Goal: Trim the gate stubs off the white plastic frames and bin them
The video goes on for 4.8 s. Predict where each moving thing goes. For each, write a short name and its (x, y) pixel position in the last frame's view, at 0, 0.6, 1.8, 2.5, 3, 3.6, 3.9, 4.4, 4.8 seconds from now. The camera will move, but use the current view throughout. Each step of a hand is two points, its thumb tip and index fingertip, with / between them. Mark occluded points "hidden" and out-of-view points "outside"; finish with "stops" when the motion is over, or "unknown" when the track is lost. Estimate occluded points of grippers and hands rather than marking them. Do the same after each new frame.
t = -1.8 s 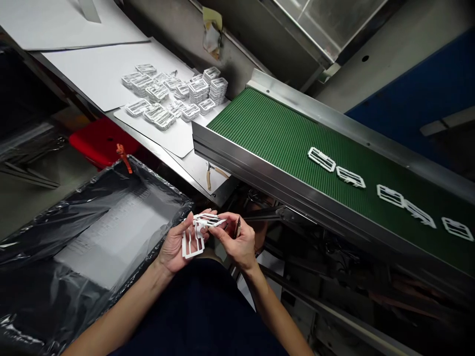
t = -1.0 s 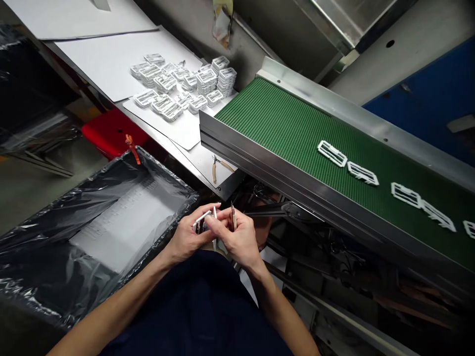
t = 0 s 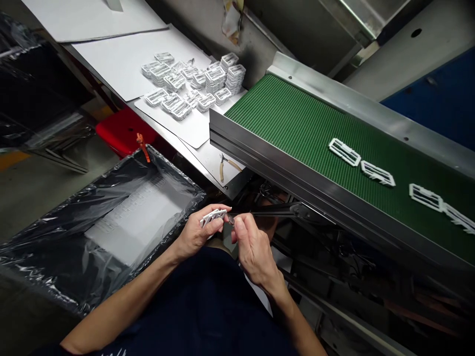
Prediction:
white plastic frame: (212, 218) (213, 224) (213, 222) (183, 225) (177, 227) (203, 227) (206, 240) (214, 241) (217, 224)
white plastic frame: (214, 215) (216, 224) (216, 221) (186, 221) (181, 223) (209, 222) (214, 235) (227, 235) (233, 250)
small trimming knife: (232, 222) (228, 233) (230, 224) hidden hidden hidden hidden hidden hidden
tan-handled cutters: (226, 164) (226, 164) (226, 164) (226, 164) (224, 164) (229, 214) (239, 226) (250, 241) (259, 245)
left hand: (223, 219)/(229, 211) (226, 234)/(228, 211) (229, 227)/(228, 210) (180, 200)/(199, 201) (174, 203)/(190, 201) (201, 202)/(212, 200) (208, 208)/(217, 214) (217, 216)/(218, 220) (232, 230)/(231, 232)
right hand: (238, 223)/(233, 230) (233, 236)/(231, 243) (234, 228)/(233, 232) (228, 157)/(232, 155) (219, 175)/(231, 165) (216, 226)/(223, 226) (225, 238)/(230, 238) (235, 241)/(240, 243) (243, 252)/(248, 253)

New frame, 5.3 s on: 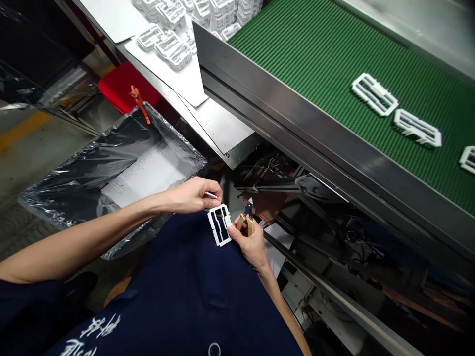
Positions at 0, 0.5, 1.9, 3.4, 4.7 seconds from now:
white plastic frame: (212, 195) (217, 205) (226, 214) hidden (227, 221)
white plastic frame: (220, 224) (221, 235) (226, 244) (226, 230) (235, 221)
tan-handled cutters: (246, 218) (247, 230) (254, 228) (266, 232) (258, 183)
left hand: (222, 207)/(223, 208) (226, 215)/(226, 220) (234, 223)/(231, 227) (242, 208)/(248, 221) (244, 194)/(250, 207)
right hand: (230, 227)/(236, 227) (247, 237)/(245, 222) (265, 231)/(271, 236) (265, 236)/(266, 233) (248, 188)/(249, 187)

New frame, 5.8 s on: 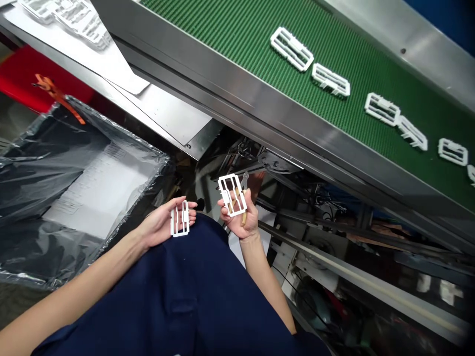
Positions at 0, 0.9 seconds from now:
white plastic frame: (180, 219) (180, 202)
white plastic frame: (232, 195) (185, 199)
tan-handled cutters: (243, 198) (206, 190)
left hand: (184, 197)/(196, 201) (180, 174)/(190, 171)
right hand: (245, 188)/(231, 197) (195, 195)/(192, 195)

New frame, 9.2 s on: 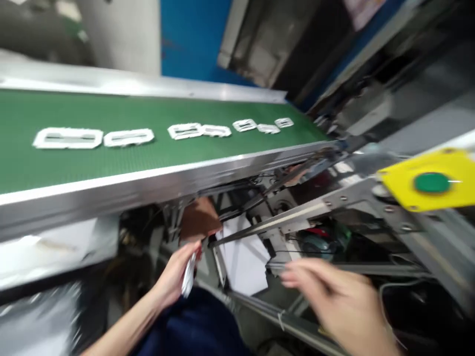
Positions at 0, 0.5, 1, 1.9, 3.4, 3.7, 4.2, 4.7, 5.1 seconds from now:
white plastic frame: hidden (139, 288) (130, 284) outside outside outside outside outside outside
white plastic frame: hidden (150, 281) (134, 282) outside outside outside outside outside outside
white plastic frame: (68, 138) (68, 138) (68, 138) (68, 138) (81, 314) (83, 313) (74, 313) (30, 341) (28, 343)
right hand: (309, 265)/(301, 262) (146, 290)/(153, 284) (130, 298)/(132, 284) outside (57, 292)/(54, 320) (59, 294)/(55, 320) (55, 299)/(55, 322) outside/(35, 352) (32, 352)/(41, 350)

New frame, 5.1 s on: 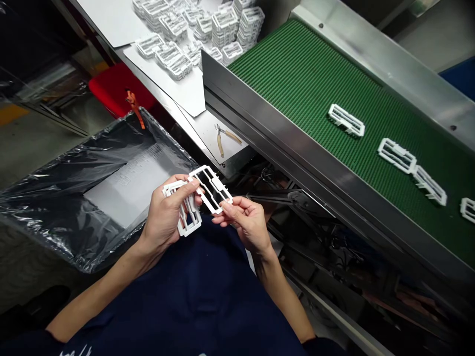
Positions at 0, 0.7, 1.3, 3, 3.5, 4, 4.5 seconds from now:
white plastic frame: (184, 208) (180, 213) (178, 214) hidden hidden (255, 210) (198, 208)
white plastic frame: (186, 208) (182, 213) (179, 213) hidden hidden (257, 210) (198, 210)
white plastic frame: (210, 189) (206, 194) (204, 196) hidden hidden (262, 243) (215, 236)
right hand: (225, 205)/(221, 205) (223, 210)/(219, 210) (221, 211)/(218, 211) outside unknown

